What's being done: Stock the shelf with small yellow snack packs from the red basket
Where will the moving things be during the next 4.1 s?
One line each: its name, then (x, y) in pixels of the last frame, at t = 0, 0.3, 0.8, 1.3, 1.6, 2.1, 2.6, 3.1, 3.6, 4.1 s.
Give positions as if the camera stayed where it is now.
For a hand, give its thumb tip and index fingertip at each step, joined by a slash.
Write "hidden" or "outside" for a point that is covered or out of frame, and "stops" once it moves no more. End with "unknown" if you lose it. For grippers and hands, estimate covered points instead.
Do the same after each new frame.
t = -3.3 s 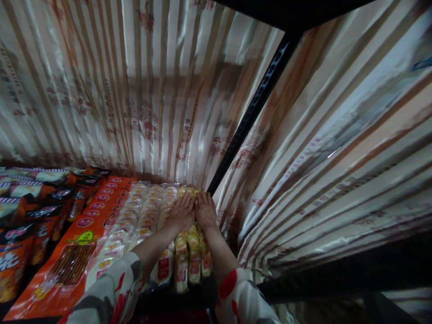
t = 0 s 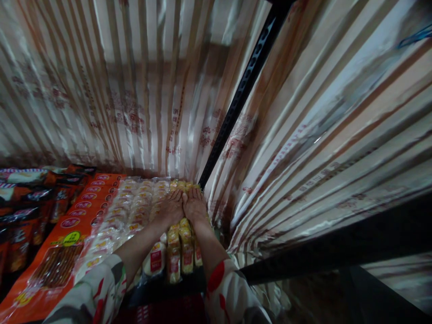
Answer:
left hand: (183, 205)/(185, 195) (182, 204)/(185, 192) (184, 205)/(186, 192) (189, 216)/(189, 202) (187, 212)/(186, 199) (185, 214)/(183, 201) (187, 223)/(186, 208) (188, 225)/(188, 210) (187, 228)/(187, 212) (186, 232)/(186, 217)
right hand: (185, 194)/(191, 189) (186, 190)/(192, 186) (186, 191)/(193, 187) (186, 201)/(192, 196) (187, 200)/(191, 194) (185, 202)/(189, 197) (187, 209)/(191, 204) (188, 210)/(191, 206) (189, 211)/(192, 206) (187, 219)/(190, 213)

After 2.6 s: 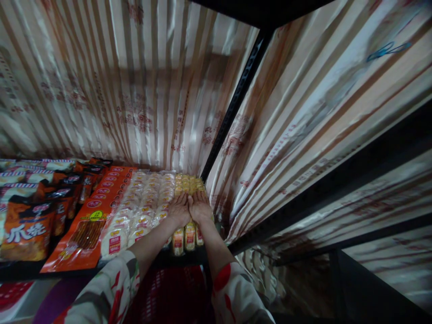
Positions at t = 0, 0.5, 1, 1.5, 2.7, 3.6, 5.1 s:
left hand: (191, 208)/(190, 197) (192, 210)/(192, 199) (191, 212)/(190, 200) (190, 215)/(190, 204) (187, 205)/(184, 197) (184, 199)/(184, 191) (184, 190)/(186, 183)
right hand: (191, 196)/(194, 194) (192, 198)/(195, 195) (192, 198)/(195, 196) (191, 204)/(194, 201) (191, 203)/(193, 198) (184, 192)/(185, 189) (186, 183)/(188, 180)

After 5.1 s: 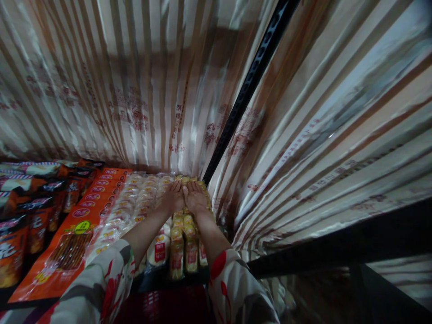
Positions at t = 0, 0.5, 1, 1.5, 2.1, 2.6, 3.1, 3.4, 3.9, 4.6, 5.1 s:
left hand: (183, 196)/(186, 187) (188, 201)/(190, 191) (188, 202)/(190, 192) (189, 210)/(190, 199) (189, 223)/(189, 210) (189, 222)/(189, 208) (192, 223)/(190, 209) (188, 230)/(187, 215) (190, 237)/(188, 218) (170, 310)/(179, 282) (172, 304)/(180, 277)
right hand: (185, 187)/(188, 183) (191, 190)/(195, 185) (191, 190)/(196, 186) (192, 198)/(198, 195) (193, 211)/(197, 206) (195, 209)/(201, 202) (197, 209)/(202, 202) (192, 219)/(195, 210) (200, 226)/(205, 211) (197, 271)/(212, 251) (196, 269)/(208, 248)

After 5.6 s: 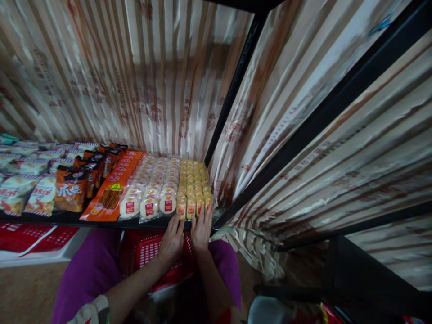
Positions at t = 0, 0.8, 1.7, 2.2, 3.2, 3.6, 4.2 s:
left hand: (180, 232)/(184, 220) (180, 233)/(184, 220) (181, 231)/(184, 218) (181, 230)/(184, 216) (179, 216)/(182, 204) (179, 216)/(180, 204) (181, 213)/(183, 204)
right hand: (195, 216)/(203, 204) (192, 222)/(189, 212) stops

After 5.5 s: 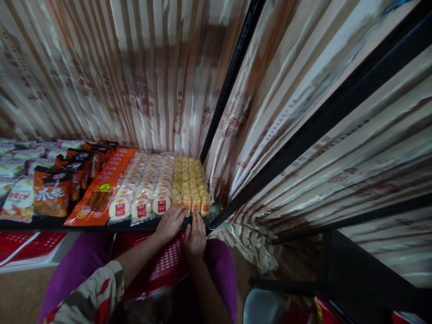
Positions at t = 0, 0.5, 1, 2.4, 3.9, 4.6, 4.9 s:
left hand: (184, 218)/(188, 211) (185, 220)/(190, 214) (191, 222)/(197, 212) (192, 220)/(196, 212) (172, 231)/(180, 215) (177, 209)/(171, 194) (178, 208)/(173, 193)
right hand: (190, 226)/(194, 213) (192, 225)/(193, 211) (194, 225)/(199, 211) (193, 218)/(201, 206) stops

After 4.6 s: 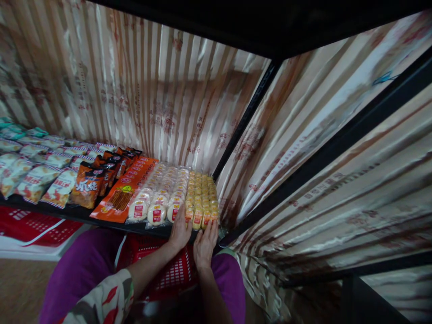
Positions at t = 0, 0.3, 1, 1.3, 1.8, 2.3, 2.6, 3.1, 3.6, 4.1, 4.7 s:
left hand: (189, 220)/(185, 204) (190, 219)/(187, 204) (194, 210)/(191, 194) (193, 211)/(192, 197) unknown
right hand: (203, 231)/(211, 219) (202, 231)/(211, 220) (202, 230)/(211, 219) (202, 230)/(210, 219) (203, 229)/(209, 219) (205, 233)/(210, 221) (207, 227)/(214, 218) (206, 229)/(213, 218) (209, 223)/(220, 215) (210, 223)/(219, 214) (197, 231)/(201, 217)

